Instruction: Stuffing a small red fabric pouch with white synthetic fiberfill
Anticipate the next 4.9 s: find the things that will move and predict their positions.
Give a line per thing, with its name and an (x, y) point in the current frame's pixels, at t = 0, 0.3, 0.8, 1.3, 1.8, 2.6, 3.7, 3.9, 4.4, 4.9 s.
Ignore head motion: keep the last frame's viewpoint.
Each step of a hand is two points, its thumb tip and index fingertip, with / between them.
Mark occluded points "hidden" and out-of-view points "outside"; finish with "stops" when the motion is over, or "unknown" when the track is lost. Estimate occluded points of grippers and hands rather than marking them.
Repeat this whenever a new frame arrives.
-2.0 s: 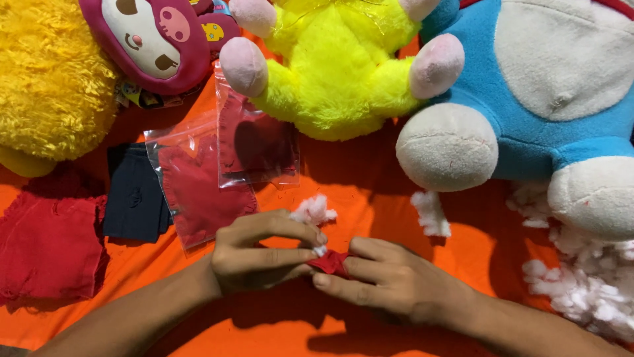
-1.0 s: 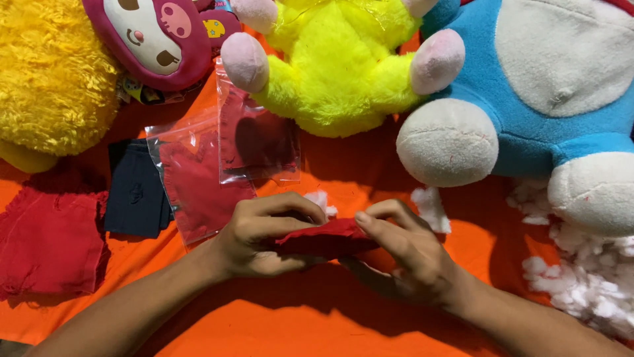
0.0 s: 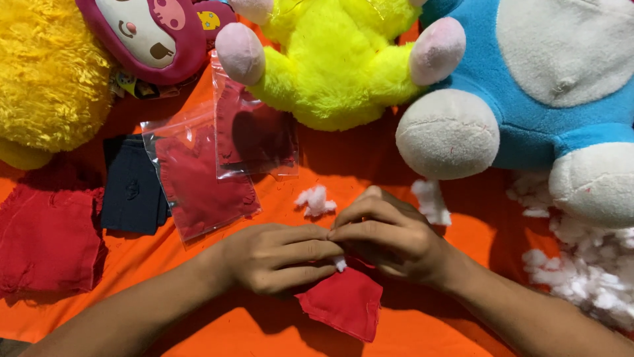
small red fabric pouch: (344, 300) (339, 286) (341, 283) (340, 274) (335, 257) (330, 254) (319, 225) (319, 226) (321, 227) (328, 234)
small white fiberfill tuft: (340, 264) (329, 245) (340, 236) (347, 234) (340, 220) (337, 226) hidden hidden hidden hidden
left hand: (322, 271)/(332, 264) (317, 251)/(330, 233) (331, 246)/(330, 247) (307, 244)/(340, 229) (313, 236)/(328, 232) (318, 247)/(325, 234) (318, 237)/(316, 206) (318, 238)/(318, 208) (323, 231)/(322, 205) (301, 243)/(320, 212)
right hand: (344, 251)/(334, 236) (380, 215)/(367, 213) (340, 240)/(338, 232) (343, 242)/(347, 220) (350, 225)/(345, 217) (347, 231)/(345, 233) (363, 239)/(371, 224) (363, 234)/(372, 222) (362, 243)/(376, 232) (368, 236)/(375, 219)

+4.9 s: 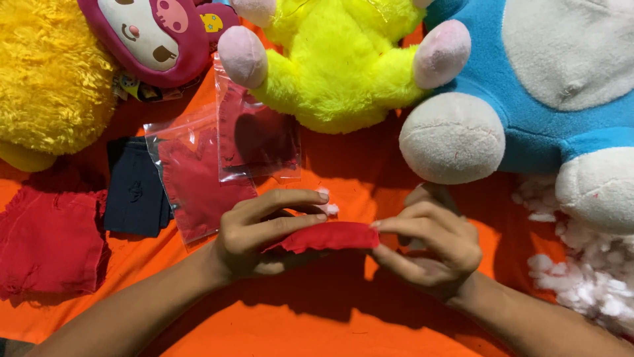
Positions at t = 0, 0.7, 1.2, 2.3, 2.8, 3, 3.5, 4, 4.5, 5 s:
small red fabric pouch: (330, 237) (328, 286) (327, 280) (330, 279) (323, 296) (326, 297) (320, 260) (314, 260) (307, 274) (307, 271)
small white fiberfill tuft: hidden hidden hidden (343, 255) (337, 266) (346, 267) (350, 245) (343, 248) (337, 250) hidden
left hand: (303, 246)/(322, 214) (329, 273)/(338, 260) (302, 260)/(326, 253) (302, 277)/(328, 270) (302, 275)/(330, 270) (324, 271)/(332, 280) (305, 258)/(327, 240) (306, 262)/(328, 240) (318, 258)/(328, 247) (323, 264)/(332, 251)
right hand: (370, 239)/(378, 221) (355, 270)/(342, 259) (351, 277)/(355, 263) (356, 274)/(344, 258) (350, 282)/(352, 246) (345, 284)/(345, 248) (354, 257)/(364, 236) (358, 274)/(362, 244) (362, 264)/(352, 243) (352, 274)/(334, 245)

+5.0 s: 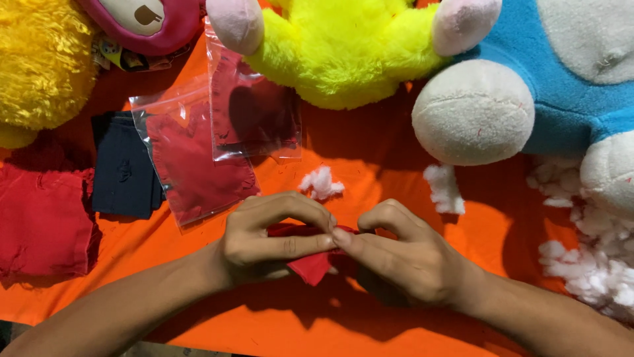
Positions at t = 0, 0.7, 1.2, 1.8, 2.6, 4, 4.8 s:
small red fabric pouch: (310, 258) (313, 270) (322, 270) (322, 257) (330, 239) (330, 258) (316, 232)
white fiberfill clump: (321, 182) (321, 182) (321, 182) (321, 182) (342, 189) (343, 203) (333, 194)
left hand: (327, 250)/(336, 237) (326, 258)/(346, 245) (333, 258)/(351, 241) (327, 256)/(344, 235) (345, 254)/(317, 230) (339, 267)/(320, 253) (303, 245)/(330, 216)
right hand: (357, 261)/(338, 230) (344, 276)/(345, 259) (347, 273)/(357, 274) (348, 265)/(365, 266) (356, 209)/(345, 177) (357, 214)/(362, 220) (366, 230)/(362, 216)

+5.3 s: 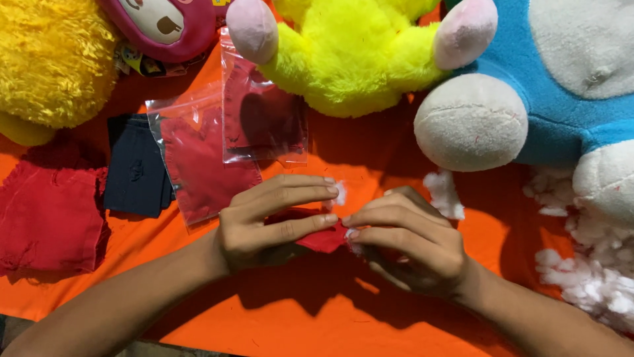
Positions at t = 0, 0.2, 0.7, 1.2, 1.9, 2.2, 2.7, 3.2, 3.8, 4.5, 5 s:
small red fabric pouch: (321, 234) (324, 239) (328, 251) (332, 238) (331, 244) (329, 242) (328, 240) (331, 238) (331, 239) (328, 254) (330, 296)
white fiberfill clump: (338, 193) (342, 200) (343, 208) (340, 201) (343, 206) (342, 204) (339, 206) (343, 186) (338, 179) (344, 188) (373, 241)
left hand: (315, 230)/(336, 217) (316, 236)/(340, 223) (323, 241)/(339, 232) (317, 236)/(336, 224) (321, 239)/(338, 227) (325, 235)/(337, 226) (315, 241)/(337, 227) (311, 259)/(342, 205) (323, 220)/(333, 203) (322, 239)/(336, 214) (317, 268)/(353, 250)
right hand: (359, 255)/(352, 237) (372, 252)/(369, 236) (352, 242)/(359, 227) (405, 261)/(373, 220) (363, 256)/(355, 234) (355, 257)/(361, 229) (354, 242)/(364, 216) (363, 250)/(377, 197) (350, 267)/(348, 200) (378, 289)/(364, 240) (365, 253)/(354, 224)

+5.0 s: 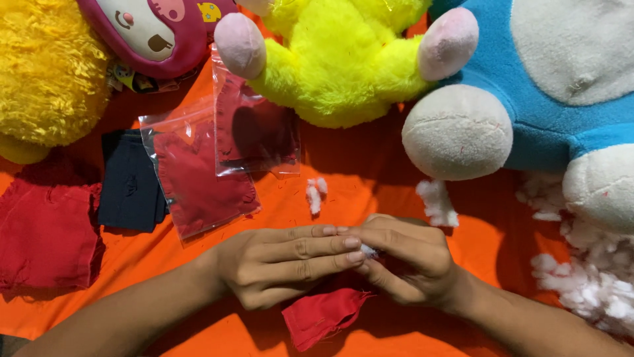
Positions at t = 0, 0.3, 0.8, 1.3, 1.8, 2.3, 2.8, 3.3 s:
small red fabric pouch: (325, 307) (321, 288) (320, 242) (323, 247) (323, 237) (342, 199) (326, 224) (323, 242)
white fiberfill clump: (367, 250) (371, 238) (362, 246) (351, 255) hidden hidden hidden hidden
left hand: (311, 279)/(347, 260) (311, 267)/(329, 237) (303, 224)/(331, 203) (314, 229)/(337, 209) (310, 227)/(333, 198) (343, 271)/(332, 218) (310, 233)/(305, 189) (310, 247)/(324, 210)
right hand: (359, 263)/(347, 234) (379, 246)/(367, 217) (367, 262)/(360, 249) (366, 262)/(358, 247) (346, 263)/(351, 235) (372, 236)/(378, 226) (365, 251)/(362, 232) (342, 267)/(344, 251)

